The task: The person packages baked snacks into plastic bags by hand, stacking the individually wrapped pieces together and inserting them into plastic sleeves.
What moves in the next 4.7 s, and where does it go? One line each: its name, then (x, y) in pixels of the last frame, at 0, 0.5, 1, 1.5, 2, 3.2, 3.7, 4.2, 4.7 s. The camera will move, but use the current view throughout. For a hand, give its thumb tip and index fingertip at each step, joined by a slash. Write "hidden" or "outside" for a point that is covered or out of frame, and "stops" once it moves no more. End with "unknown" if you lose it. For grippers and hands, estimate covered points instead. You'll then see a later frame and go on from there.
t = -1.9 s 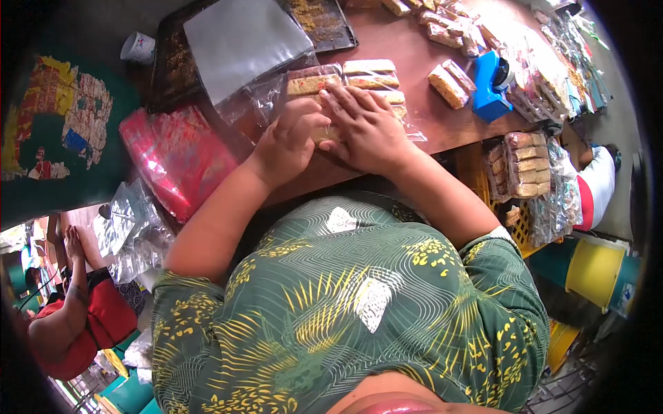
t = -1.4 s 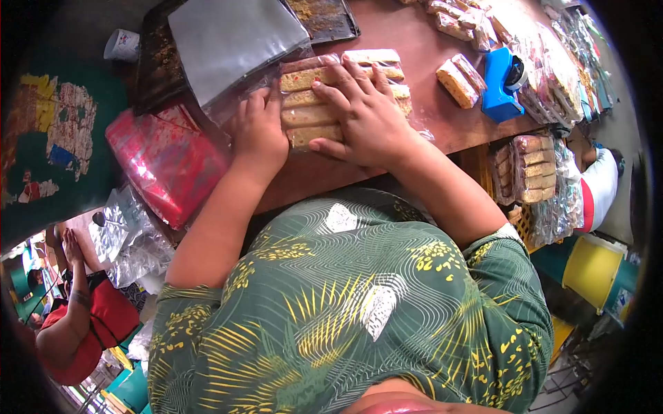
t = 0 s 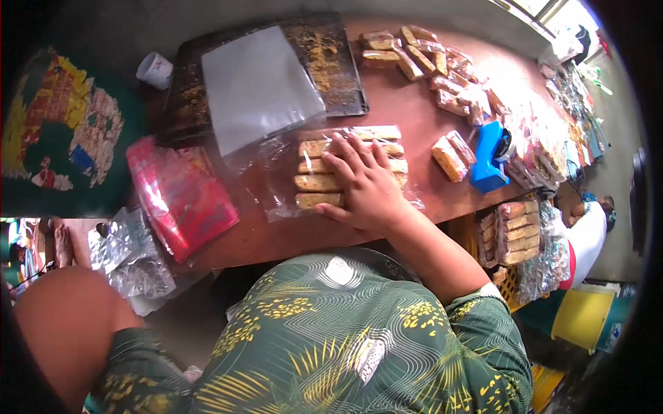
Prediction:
left hand: (247, 257)/(286, 203) (299, 216)/(294, 196) (298, 218)/(287, 206) (335, 208)/(325, 196) (335, 208)/(351, 208) (331, 223)/(335, 221) (329, 226)/(331, 226) (333, 220)/(325, 221) (335, 205)/(329, 204)
right hand: (320, 205)/(330, 151) (321, 202)/(330, 147) (320, 202)/(326, 148) (328, 198)/(330, 148) (363, 188)/(355, 159) (407, 216)/(410, 212) (401, 229)/(395, 224) (407, 218)/(411, 213) (415, 203)/(422, 202)

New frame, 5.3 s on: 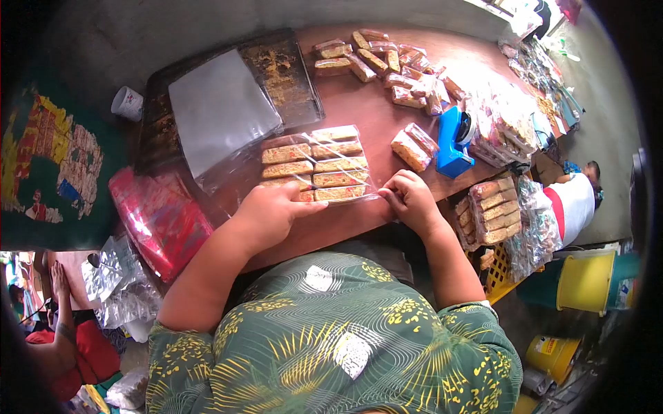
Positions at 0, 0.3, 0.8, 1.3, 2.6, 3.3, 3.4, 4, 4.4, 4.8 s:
clear bag packed with baked snacks: (315, 168) (315, 167) (312, 168) (311, 168) (308, 170) (304, 168) (305, 169) (308, 170) (308, 165) (297, 199)
left hand: (301, 209)/(325, 208) (299, 208)/(323, 206) (297, 208)/(324, 205) (310, 209)/(317, 200) (269, 213)/(264, 212) (265, 211)/(263, 209) (265, 211)/(263, 209) (264, 215)/(262, 209) (223, 250)/(170, 207) (279, 226)/(259, 189)
right hand: (381, 194)/(389, 191) (475, 156)/(483, 150) (464, 159)/(468, 166) (337, 224)/(343, 213) (469, 168)/(477, 166) (281, 230)/(273, 211) (282, 214)/(275, 191) (301, 220)/(289, 189) (316, 195)/(325, 151) (320, 227)/(312, 181)

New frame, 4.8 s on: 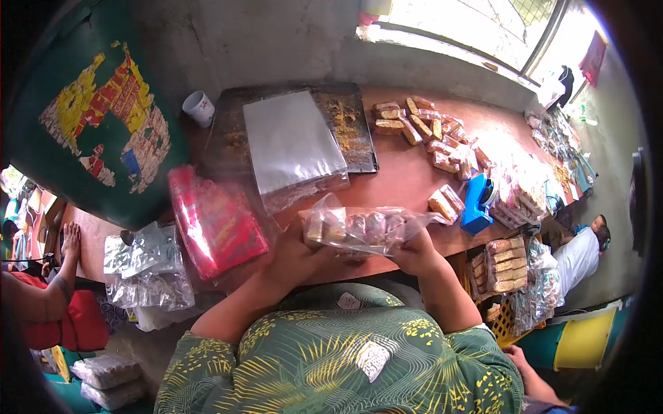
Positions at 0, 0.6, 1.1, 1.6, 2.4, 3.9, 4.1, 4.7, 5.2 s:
clear bag packed with baked snacks: (360, 228) (350, 232) (360, 239) (356, 287) (347, 253) (361, 236) stops
left hand: (340, 247)/(329, 214) (301, 209)/(291, 173) (352, 245)/(356, 224) (369, 313)/(389, 301) (316, 272)/(321, 231) (341, 239)/(348, 233) (349, 241)/(360, 222) (344, 222)/(354, 221) (351, 232)/(354, 219)
right hand: (376, 252)/(376, 215) (411, 218)/(405, 211) (379, 238)/(380, 228) (354, 268)/(333, 242) (369, 253)/(373, 245) (384, 240)/(380, 242) (377, 245)/(366, 224) (377, 223)/(377, 221) (371, 235)/(373, 221)

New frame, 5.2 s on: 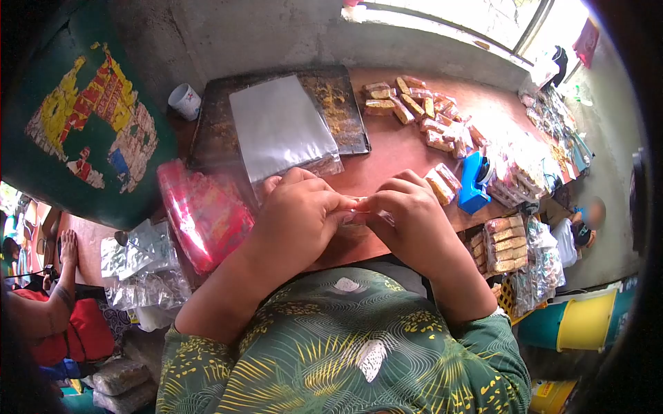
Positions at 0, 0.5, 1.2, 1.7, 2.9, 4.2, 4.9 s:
clear bag packed with baked snacks: (352, 217) (366, 217) (374, 224) (375, 226) (368, 222) (371, 220) (542, 217)
left hand: (343, 215)/(346, 202) (349, 205)/(351, 200) (358, 205)/(349, 207) (362, 210)/(347, 210) (347, 186)/(348, 189) (348, 196)/(343, 170) (366, 381)/(385, 350)
right hand: (364, 218)/(366, 203) (429, 190)/(438, 180) (482, 198)/(493, 196) (427, 226)/(431, 203) (488, 186)/(497, 180) (378, 200)/(390, 182) (545, 233)/(565, 210)

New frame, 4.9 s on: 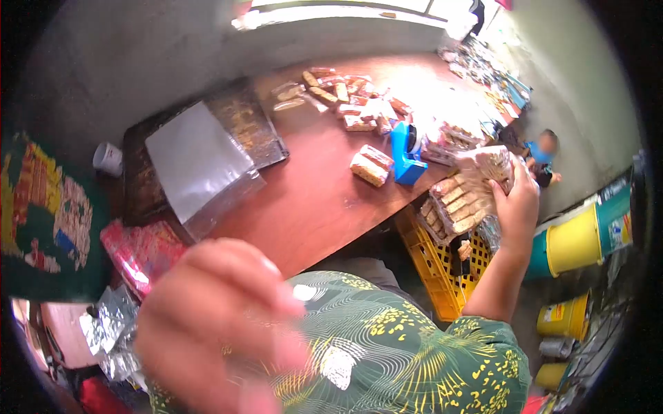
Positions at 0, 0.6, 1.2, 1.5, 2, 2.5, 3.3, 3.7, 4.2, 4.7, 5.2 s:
clear bag packed with baked snacks: (487, 168) (467, 194) stops
empty clear plastic bag: hidden hidden (192, 171) (189, 169) (194, 169) (193, 173) (270, 226) (314, 248) (151, 217) (179, 216) (175, 241)
wrapped baked snack with red specks: (368, 171) (368, 171) (368, 171) (368, 171) (368, 171) (368, 171) (368, 171) (368, 171) (330, 180) (302, 199) (302, 199)
wrapped baked snack: (377, 157) (377, 157) (377, 157) (377, 157) (377, 157) (377, 157) (377, 157) (377, 157) (334, 163) (300, 174) (300, 174)
wrapped baked snack: hidden hidden hidden hidden hidden hidden hidden hidden hidden (366, 107) (284, 239)
right hand: (495, 184)/(511, 154) (388, 170)/(392, 149) (255, 262)/(239, 245) (249, 258)/(233, 246) (235, 265)/(218, 258) (217, 198)/(217, 195) (284, 247)/(275, 204) (293, 207)/(306, 206) (325, 178)/(332, 158) (368, 113)/(366, 107) (311, 193)/(311, 187)

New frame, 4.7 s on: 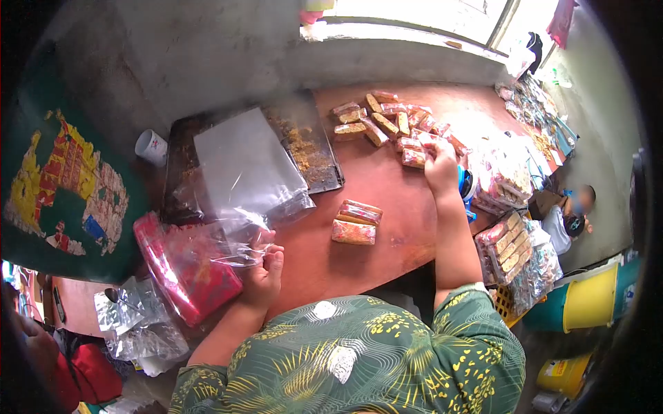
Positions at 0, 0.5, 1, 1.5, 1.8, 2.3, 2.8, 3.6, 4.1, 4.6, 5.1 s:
empty clear plastic bag: (223, 228) (214, 251) (221, 239) (222, 239) (260, 249) (246, 238) (248, 242) (245, 250) (251, 242) stops
wrapped baked snack with red specks: (353, 233) (353, 233) (353, 233) (353, 233) (353, 233) (373, 182) (371, 193) (365, 212) stops
wrapped baked snack: (359, 212) (359, 212) (359, 212) (369, 201) (310, 269) (295, 251) (298, 246) (293, 250) (304, 261) (301, 277) (301, 278)
wrapped baked snack: (428, 147) (328, 271) (325, 270) (363, 211) (312, 274) (305, 263) (308, 262) (320, 269) (343, 229) (306, 257) (304, 257)
wrapped baked snack: (349, 130) (349, 130) (349, 130) (349, 130) (349, 130) (349, 130) (357, 129) (390, 183) stops
left hand: (278, 257)/(262, 229) (277, 254)/(262, 229) (277, 251)/(263, 229) (277, 251)/(261, 228) (306, 275)/(310, 245) (310, 277)/(275, 228) (311, 279)/(273, 228) (301, 285)/(259, 235) (298, 276)/(272, 230) (307, 281)/(268, 228) (305, 281)/(267, 228)
right hand: (428, 152)/(428, 145) (363, 231)/(365, 225) (344, 279)/(336, 267) (370, 214)/(376, 196) (325, 287)/(326, 275) (365, 178)/(362, 162) (358, 140)/(364, 134) (320, 282)/(313, 250) (353, 246)/(350, 231) (329, 267)/(314, 251) (366, 216)/(354, 190)

